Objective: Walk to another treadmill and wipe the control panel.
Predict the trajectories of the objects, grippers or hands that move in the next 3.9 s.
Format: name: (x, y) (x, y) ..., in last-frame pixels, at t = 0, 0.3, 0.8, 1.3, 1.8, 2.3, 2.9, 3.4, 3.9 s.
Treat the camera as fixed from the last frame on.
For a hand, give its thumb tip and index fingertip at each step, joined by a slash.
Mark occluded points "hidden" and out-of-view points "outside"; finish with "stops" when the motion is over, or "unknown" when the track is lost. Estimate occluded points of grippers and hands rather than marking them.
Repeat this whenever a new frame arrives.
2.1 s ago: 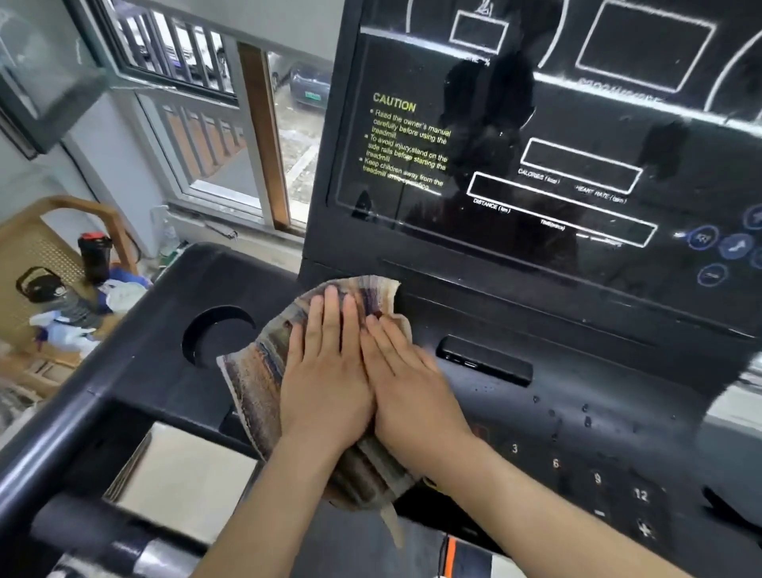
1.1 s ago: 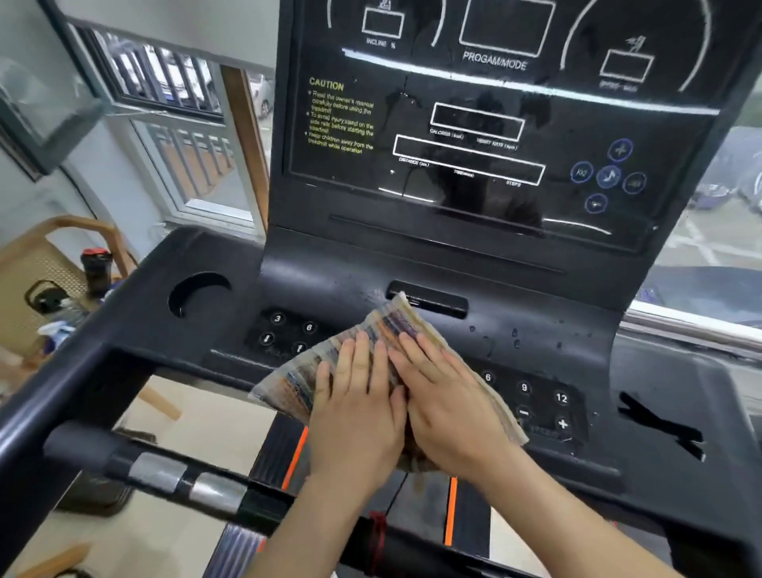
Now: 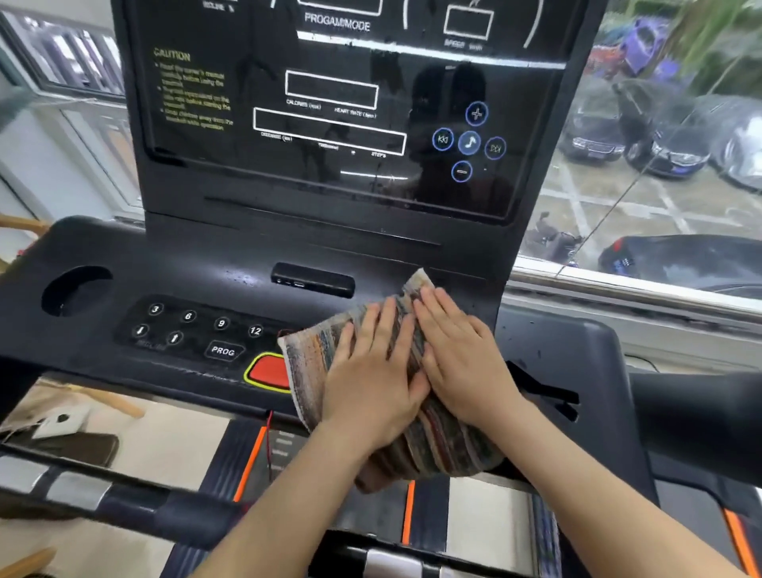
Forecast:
striped cleaning cloth: (399, 381) (422, 397) (439, 388) (413, 359) (441, 368) (452, 381) (462, 349) (494, 230) (564, 19)
left hand: (425, 362)/(409, 307) (462, 423)/(448, 377) (450, 391)/(433, 343) (418, 320)/(401, 271) (466, 328)/(462, 276) (487, 355)/(510, 299) (458, 359)/(448, 318) (498, 265)/(489, 214) (567, 34)/outside
right hand: (429, 343)/(421, 303) (462, 384)/(461, 327) (466, 383)/(468, 348) (417, 320)/(407, 272) (476, 313)/(470, 272) (485, 308)/(513, 284) (459, 328)/(502, 294) (508, 204)/(525, 190) outside

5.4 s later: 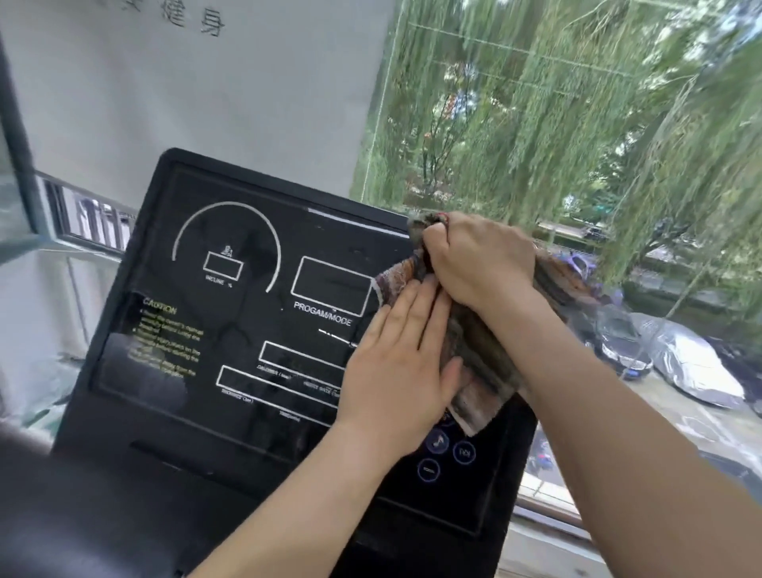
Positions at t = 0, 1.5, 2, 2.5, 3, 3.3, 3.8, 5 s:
striped cleaning cloth: (476, 322) (191, 234) (146, 343) (230, 292) (346, 302) (388, 301) (426, 529) (445, 562)
left hand: (455, 354)/(434, 293) (83, 267)/(120, 256) (84, 368)/(97, 363) (179, 346)/(183, 283) (283, 356)/(280, 280) (328, 307)/(338, 245) outside/(390, 503) outside/(429, 569)
right hand: (441, 219)/(450, 239) (111, 208)/(155, 226) (99, 352)/(87, 315) (182, 288)/(192, 235) (309, 296)/(305, 237) (360, 252)/(384, 200) (404, 521)/(401, 457) (463, 522)/(467, 502)

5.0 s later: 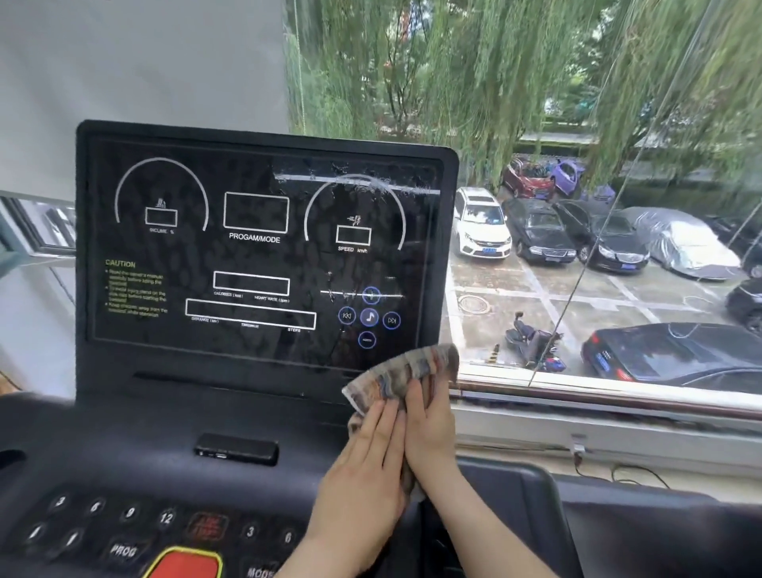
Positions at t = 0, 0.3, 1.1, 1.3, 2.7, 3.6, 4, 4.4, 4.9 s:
striped cleaning cloth: (402, 411) (403, 475) (328, 455) (343, 471) (135, 441) (97, 459) (78, 448) (46, 430) (53, 482)
left hand: (400, 477)/(393, 419) (405, 562)/(407, 522) (269, 432)/(276, 402) (332, 436)/(336, 409) (27, 412)/(42, 418) (76, 343)/(85, 361) (5, 351)/(12, 367) outside (67, 477)/(59, 429)
right hand: (412, 381)/(417, 369) (405, 446)/(420, 464) (323, 417)/(319, 395) (367, 449)/(366, 405) (80, 411)/(72, 407) (103, 442)/(117, 392) (170, 370)/(147, 377) (145, 367)/(149, 378) (57, 476)/(58, 434)

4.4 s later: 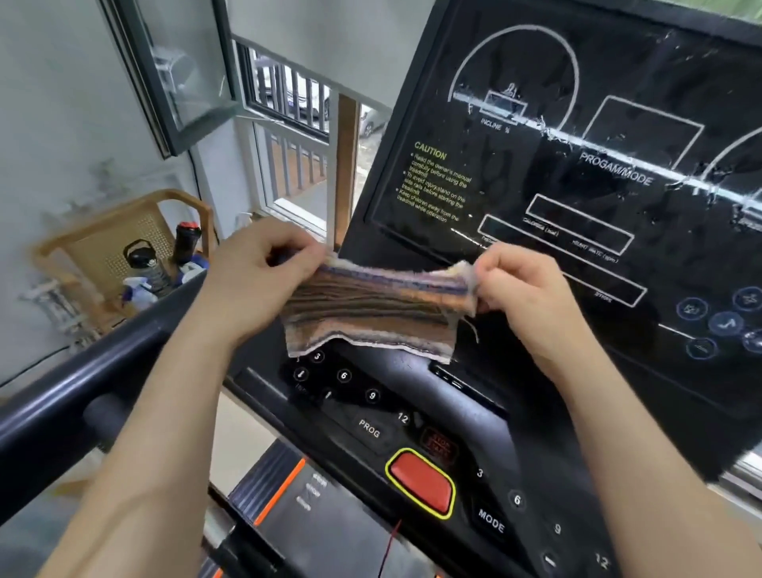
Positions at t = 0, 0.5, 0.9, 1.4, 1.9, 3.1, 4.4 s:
striped cleaning cloth: (376, 307) (315, 336) (294, 363) (318, 372) (546, 532) (534, 544) (542, 451)
left hand: (322, 244)/(324, 262) (321, 336)/(319, 291) (307, 382)/(300, 340) (376, 354)/(338, 314) (611, 566)/(602, 476) outside/(562, 507) (537, 412)/(541, 382)
right hand: (474, 282)/(472, 295) (326, 335)/(326, 297) (306, 384)/(297, 343) (393, 402)/(393, 385) (624, 513)/(617, 475) outside/(601, 545) (537, 455)/(553, 408)

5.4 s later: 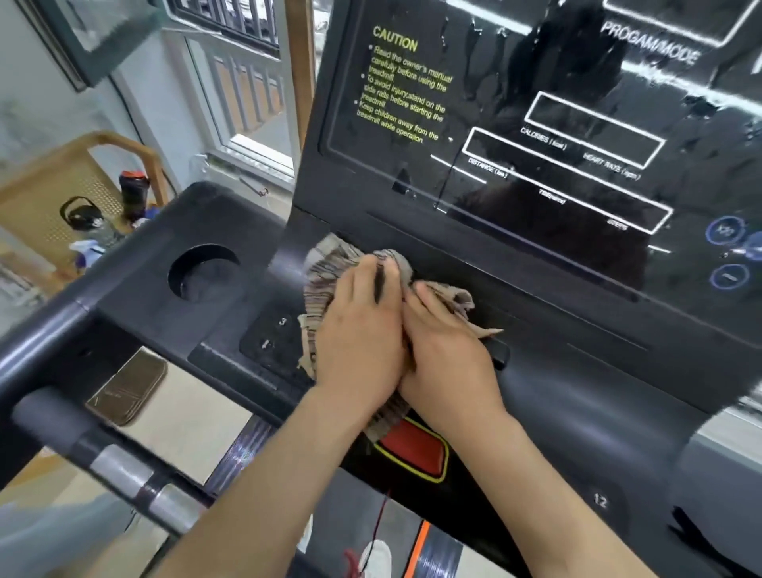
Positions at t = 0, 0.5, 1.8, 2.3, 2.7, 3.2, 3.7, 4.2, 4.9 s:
striped cleaning cloth: (381, 328) (486, 436) (497, 412) (505, 437) (374, 388) (420, 401) (378, 360) (389, 369) (545, 462)
left hand: (392, 313)/(384, 271) (513, 449)/(505, 419) (438, 416)/(444, 377) (448, 431)/(462, 397) (323, 353)/(331, 338) (394, 365)/(397, 320) (433, 315)/(427, 294) (403, 315)/(411, 289) (534, 476)/(517, 399)
right hand: (414, 353)/(401, 295) (596, 406)/(574, 396) (500, 355)/(487, 337) (518, 406)/(513, 365) (364, 362)/(364, 329) (470, 438)/(469, 408) (407, 401)/(400, 388) (432, 420)/(421, 377) (588, 433)/(602, 408)

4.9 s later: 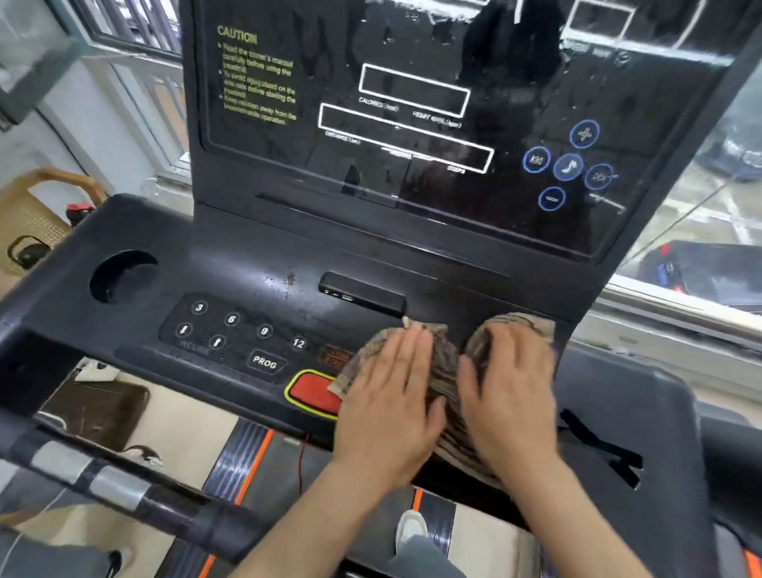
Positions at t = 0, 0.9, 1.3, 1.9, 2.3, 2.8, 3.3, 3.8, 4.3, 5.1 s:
striped cleaning cloth: (446, 387) (505, 307) (468, 286) (250, 206) (364, 264) (323, 196) (285, 210) (333, 206) (333, 210) (333, 109)
left hand: (437, 400)/(421, 339) (492, 346)/(500, 286) (453, 299)/(450, 260) (233, 234)/(210, 195) (356, 269)/(364, 224) (320, 244)/(310, 200) (269, 138)/(257, 126) (327, 179)/(326, 160) (305, 174)/(297, 138) (322, 104)/(306, 47)
right hand: (477, 355)/(491, 333) (529, 294)/(529, 253) (477, 248)/(466, 254) (244, 194)/(246, 201) (388, 261)/(385, 230) (365, 221)/(367, 183) (321, 122)/(343, 137) (346, 126)/(345, 137) (337, 198)/(317, 152) (349, 117)/(328, 47)

